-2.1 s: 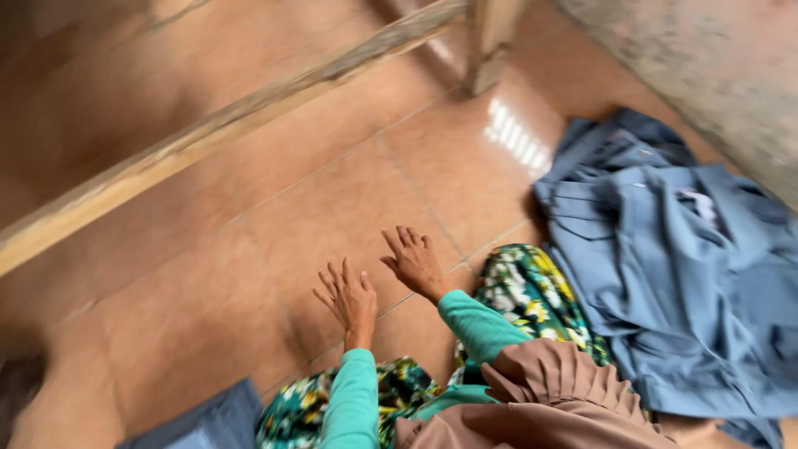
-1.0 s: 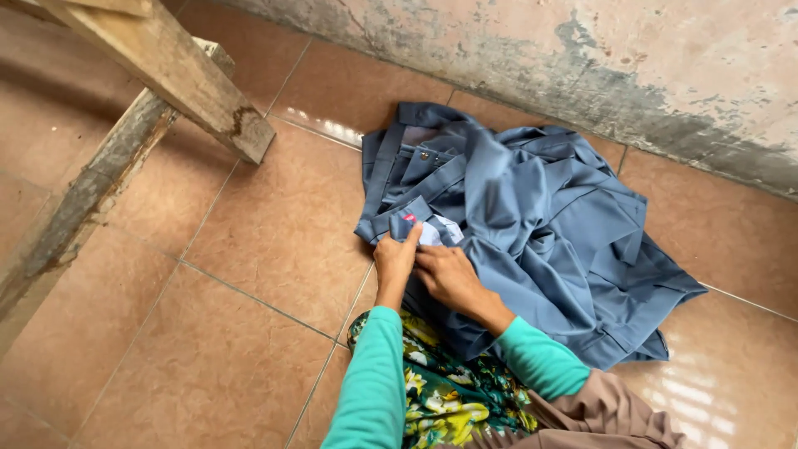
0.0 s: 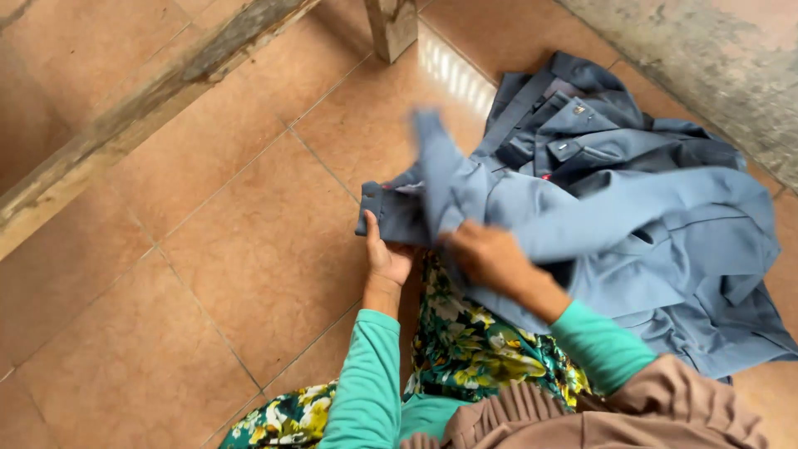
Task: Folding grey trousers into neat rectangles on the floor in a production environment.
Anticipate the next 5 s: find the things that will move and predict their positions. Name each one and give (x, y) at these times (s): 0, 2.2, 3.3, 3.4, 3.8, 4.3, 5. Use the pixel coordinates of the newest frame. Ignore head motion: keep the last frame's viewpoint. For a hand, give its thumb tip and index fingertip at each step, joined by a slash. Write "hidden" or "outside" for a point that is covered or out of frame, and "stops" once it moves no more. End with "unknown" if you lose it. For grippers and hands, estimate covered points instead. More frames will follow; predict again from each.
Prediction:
grey-blue trousers: (561, 237) (294, 306) (224, 310) (248, 309) (256, 317) (257, 317) (263, 317)
left hand: (365, 207)/(402, 202) (238, 368)/(293, 361) (110, 431)/(138, 402) (166, 424)/(198, 406) (287, 356)/(288, 352) (296, 358)/(290, 354) (303, 365)/(297, 361)
right hand: (453, 247)/(447, 243) (309, 326)/(308, 324) (346, 237)/(329, 245) (381, 257)/(365, 261) (388, 232)/(384, 220) (378, 227)/(377, 212) (393, 245)/(406, 222)

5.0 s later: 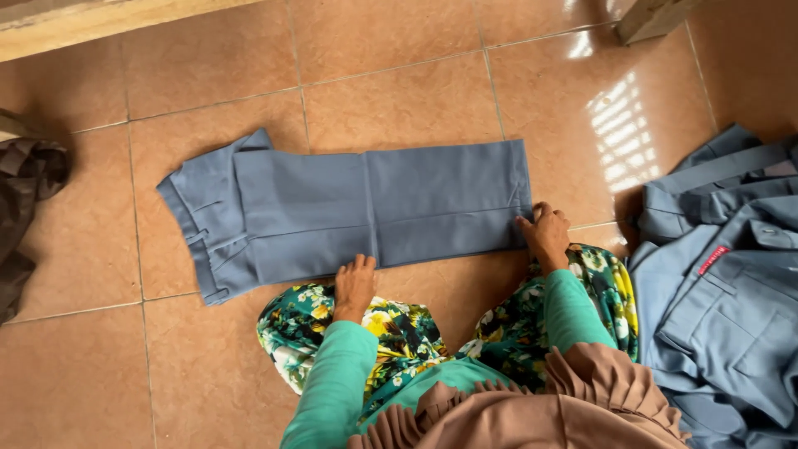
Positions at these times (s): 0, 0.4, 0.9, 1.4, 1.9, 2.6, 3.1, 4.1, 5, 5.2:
grey-blue trousers: (362, 210) (359, 208) (407, 193) (391, 202) (368, 204) (401, 200) (439, 202) (418, 213) stops
left hand: (372, 272)/(370, 266) (375, 256)/(368, 235) (470, 237)/(463, 212) (456, 215)/(457, 212) (377, 229)/(367, 220) (418, 248)/(405, 219) (405, 219)/(425, 220) (388, 246)/(370, 225) stops
right hand: (520, 219)/(542, 206) (511, 218)/(527, 208) (618, 180)/(621, 167) (512, 174)/(520, 142) (480, 207)/(481, 189) (540, 198)/(546, 176) (439, 225)/(445, 185) (379, 249)/(380, 222) (472, 158)/(484, 135) (440, 220)/(445, 193)

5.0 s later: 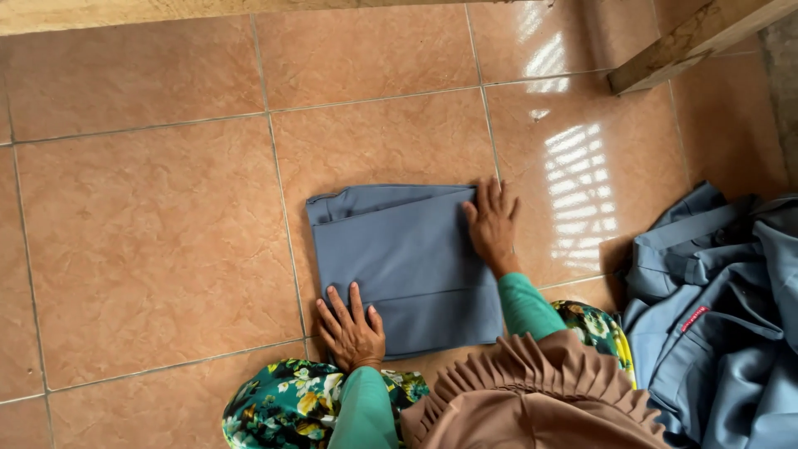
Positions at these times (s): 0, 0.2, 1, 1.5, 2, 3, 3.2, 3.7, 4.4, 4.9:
grey-blue trousers: (405, 268) (405, 268) (407, 265) (412, 293) (347, 333) (402, 257) (398, 262) (384, 295) outside outside
left hand: (369, 306)/(353, 284) (368, 307)/(352, 284) (360, 303)/(309, 291) (392, 348)/(343, 335) (348, 358)/(306, 330) (403, 334)/(373, 327) (398, 340)/(373, 331) (361, 383)/(327, 347) outside outside
right hand: (463, 207)/(476, 183) (431, 279)/(438, 250) (465, 276)/(467, 249) (448, 353)/(454, 295) (425, 364)/(422, 349) (456, 322)/(471, 300) (456, 309)/(472, 288) (461, 252)/(466, 253) (130, 377)/(147, 319) (249, 323)/(249, 294)

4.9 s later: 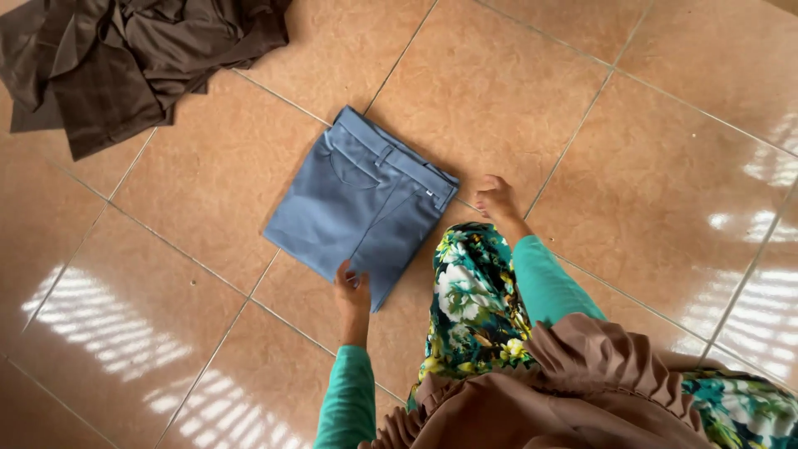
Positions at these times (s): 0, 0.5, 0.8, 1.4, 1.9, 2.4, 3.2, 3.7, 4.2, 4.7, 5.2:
left hand: (364, 274)/(347, 262) (411, 207)/(390, 194) (451, 195)/(431, 181) (561, 202)/(542, 179) (683, 262)/(669, 234) outside outside (793, 402)/(774, 384) (770, 339)/(760, 332) outside outside
right hand: (473, 194)/(483, 177) (458, 192)/(470, 165) (496, 195)/(514, 167) (596, 224)/(624, 204) (709, 292)/(742, 284) outside outside outside outside outside outside

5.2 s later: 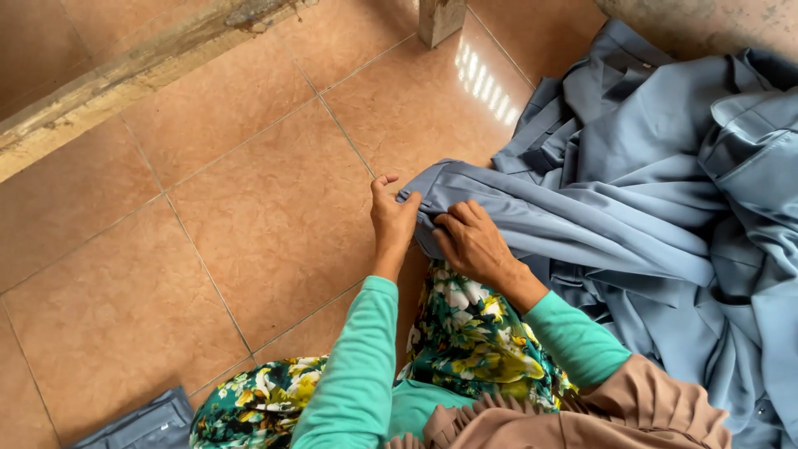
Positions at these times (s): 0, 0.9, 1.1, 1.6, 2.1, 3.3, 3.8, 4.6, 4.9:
grey-blue trousers: (561, 231) (435, 208) (394, 224) (377, 245) (366, 221) (344, 234) (268, 282) (250, 277) (239, 292)
left hand: (421, 190)/(396, 179) (198, 207)/(175, 201) (144, 249)/(121, 246) (126, 271)/(107, 269) (144, 254)/(128, 248) (287, 285)/(313, 290) (144, 374)/(175, 363) (200, 325)/(213, 330) (154, 340)/(169, 339)
right hand: (440, 228)/(438, 222) (410, 204)/(417, 198) (368, 221)/(374, 216) (332, 277)/(339, 260) (382, 196)/(387, 192) (334, 292)/(324, 286) (346, 284)/(343, 283) (339, 280)/(345, 271) (355, 251)/(357, 252)

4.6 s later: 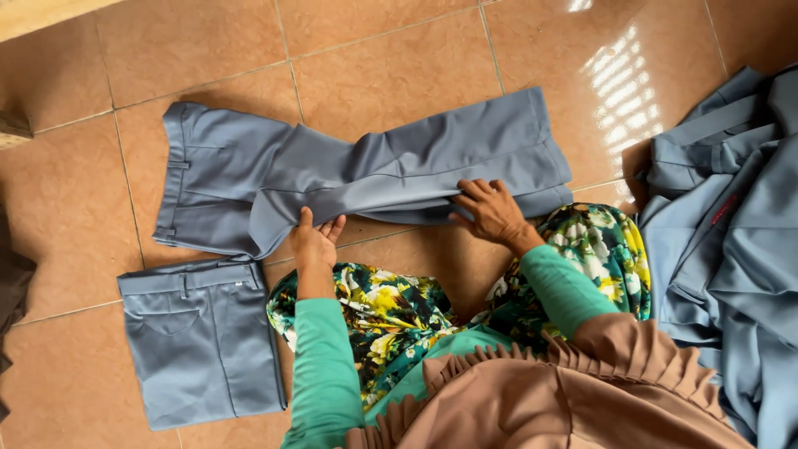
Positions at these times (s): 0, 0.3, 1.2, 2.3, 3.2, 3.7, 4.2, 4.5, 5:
grey-blue trousers: (368, 175) (351, 185) (357, 181) (408, 179) (373, 177) (374, 172) (470, 172) (437, 181) (430, 184)
left hand: (304, 204)/(309, 214) (261, 202)/(271, 207) (280, 240)/(267, 262) (463, 233)/(463, 207) (376, 201)/(376, 206) (384, 228)/(378, 207) (473, 217)/(476, 207) (363, 205)/(379, 211) (380, 238)/(356, 229)
right hand: (452, 209)/(461, 202) (466, 187)/(469, 188) (528, 203)/(515, 190) (621, 131)/(620, 102) (516, 187)/(521, 168) (520, 181)/(521, 174) (563, 139)/(565, 119) (428, 226)/(418, 192) (480, 232)/(486, 195)

